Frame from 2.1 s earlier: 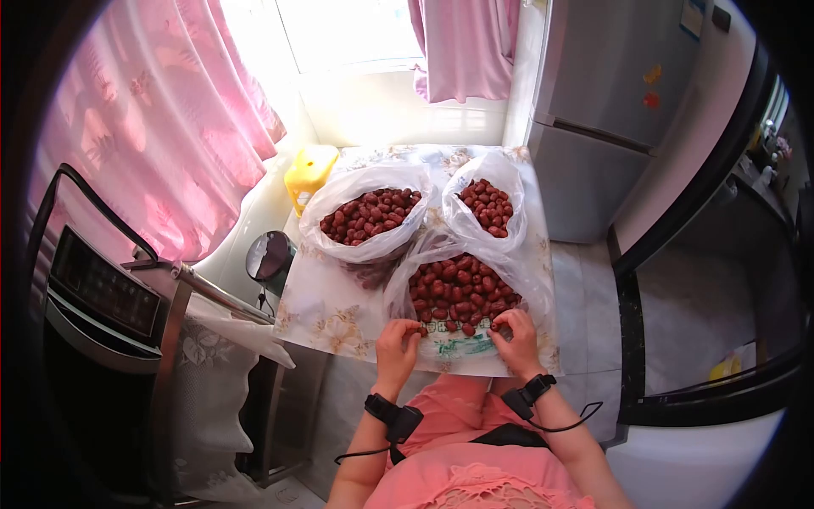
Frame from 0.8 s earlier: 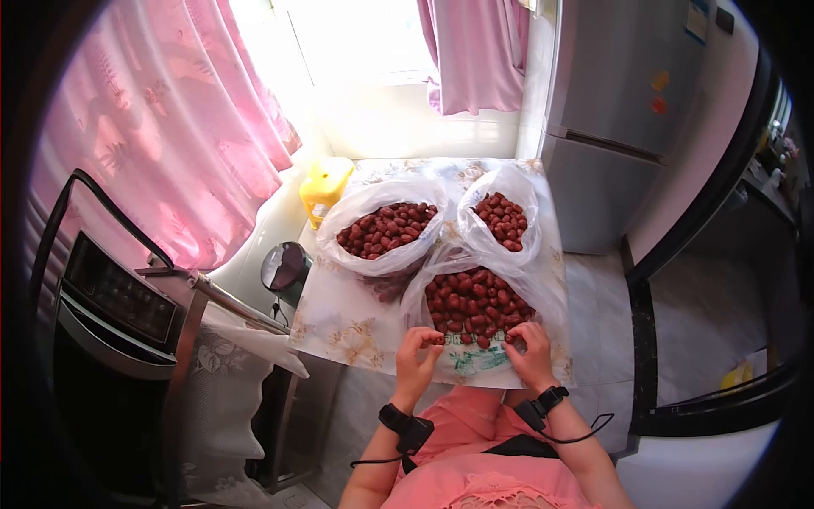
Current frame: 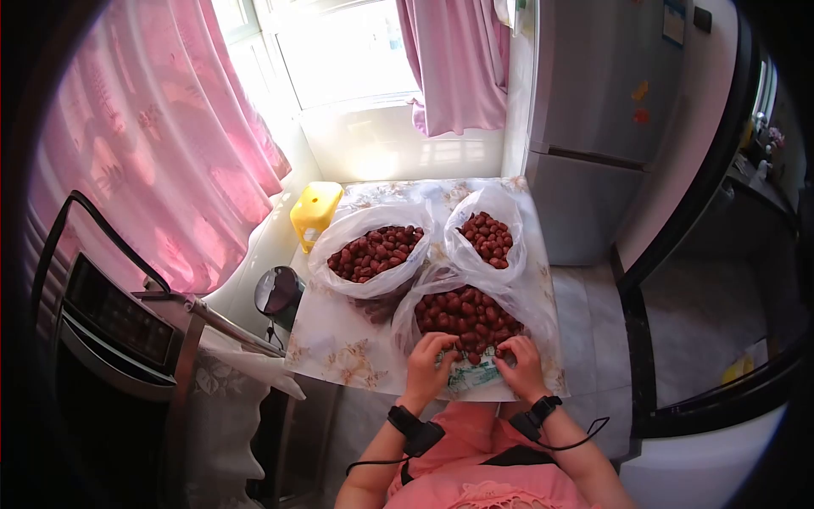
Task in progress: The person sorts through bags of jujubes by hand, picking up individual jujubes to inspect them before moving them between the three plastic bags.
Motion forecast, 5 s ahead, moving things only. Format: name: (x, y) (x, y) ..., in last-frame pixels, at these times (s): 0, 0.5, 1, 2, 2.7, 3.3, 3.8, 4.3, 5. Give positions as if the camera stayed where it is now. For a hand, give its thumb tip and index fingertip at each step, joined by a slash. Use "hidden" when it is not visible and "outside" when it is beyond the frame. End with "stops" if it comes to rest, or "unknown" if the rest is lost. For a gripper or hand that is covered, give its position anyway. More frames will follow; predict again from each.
red jujube: (454, 346) (452, 354) (448, 354) (448, 367) (446, 368) (450, 360) (452, 361) (449, 327) hidden
left hand: (453, 353)/(453, 335) (457, 360)/(456, 347) (449, 358)/(449, 345) (466, 367)/(453, 360) (465, 368)/(453, 362) (460, 364)/(457, 349) (450, 365)/(455, 350) (468, 329)/(463, 314) (471, 329)/(468, 317)

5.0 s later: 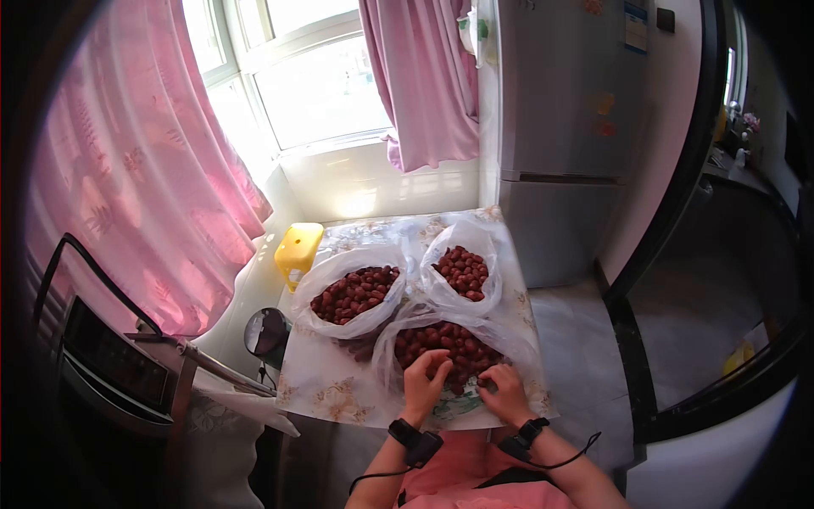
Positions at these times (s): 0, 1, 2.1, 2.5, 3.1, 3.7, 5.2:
left hand: (450, 361)/(447, 350) (463, 395)/(458, 382) (462, 395)/(457, 384) (462, 395)/(457, 384) (462, 394)/(455, 381) (457, 391)/(453, 384) (449, 389)/(450, 378)

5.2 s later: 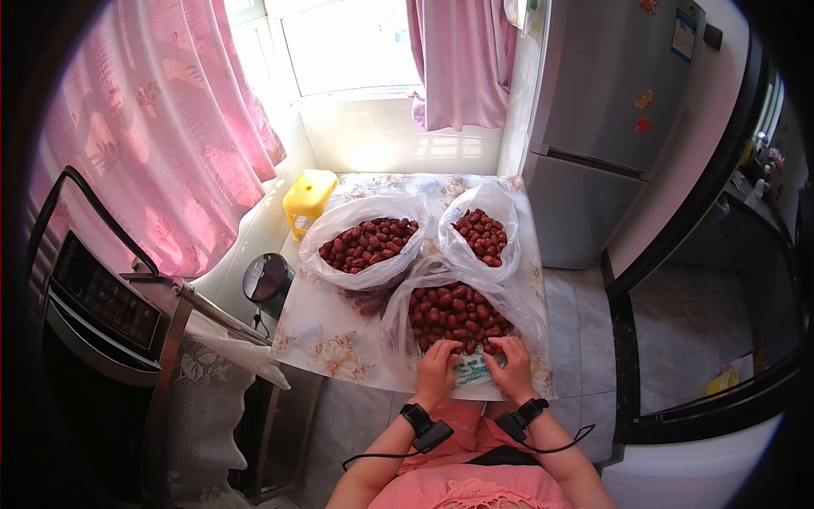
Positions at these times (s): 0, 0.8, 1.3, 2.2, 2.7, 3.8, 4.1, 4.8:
red jujube: (490, 349) (489, 348) (491, 348) (495, 348) (494, 348) (474, 359) stops
right hand: (485, 356)/(490, 341) (486, 355)/(492, 341) (486, 355)/(492, 342) (489, 355)/(495, 342) (490, 354)/(496, 343) (468, 363)/(471, 350) stops

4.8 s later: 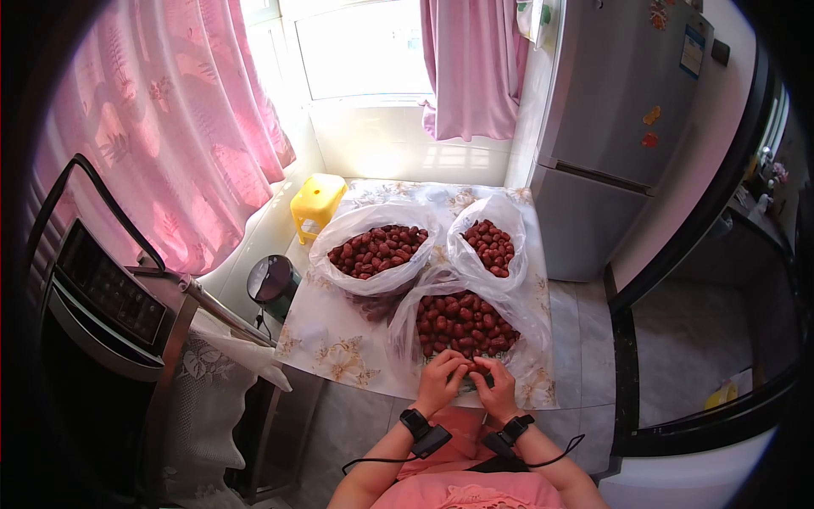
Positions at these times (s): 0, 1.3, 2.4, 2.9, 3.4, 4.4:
right hand: (471, 373)/(476, 361) (468, 376)/(473, 365) (489, 325)/(489, 318) (484, 364)/(484, 356) (475, 376)/(476, 361) (473, 374)/(479, 365)

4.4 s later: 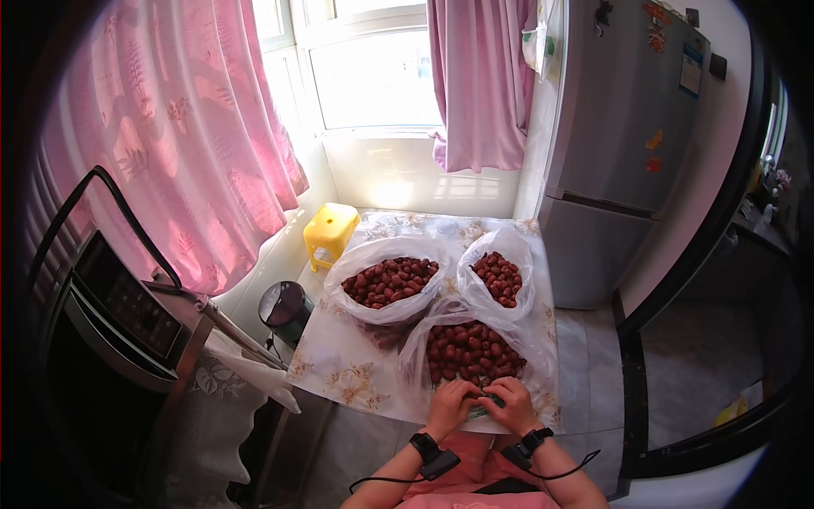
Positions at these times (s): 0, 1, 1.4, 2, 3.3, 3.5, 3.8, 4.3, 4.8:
left hand: (475, 400)/(474, 392) (478, 402)/(475, 393) (477, 400)/(477, 392) (473, 400)/(476, 392) (376, 293)/(370, 283) (435, 347)/(434, 337) (465, 391)/(472, 379) (476, 390)/(477, 382) (479, 390)/(477, 383)

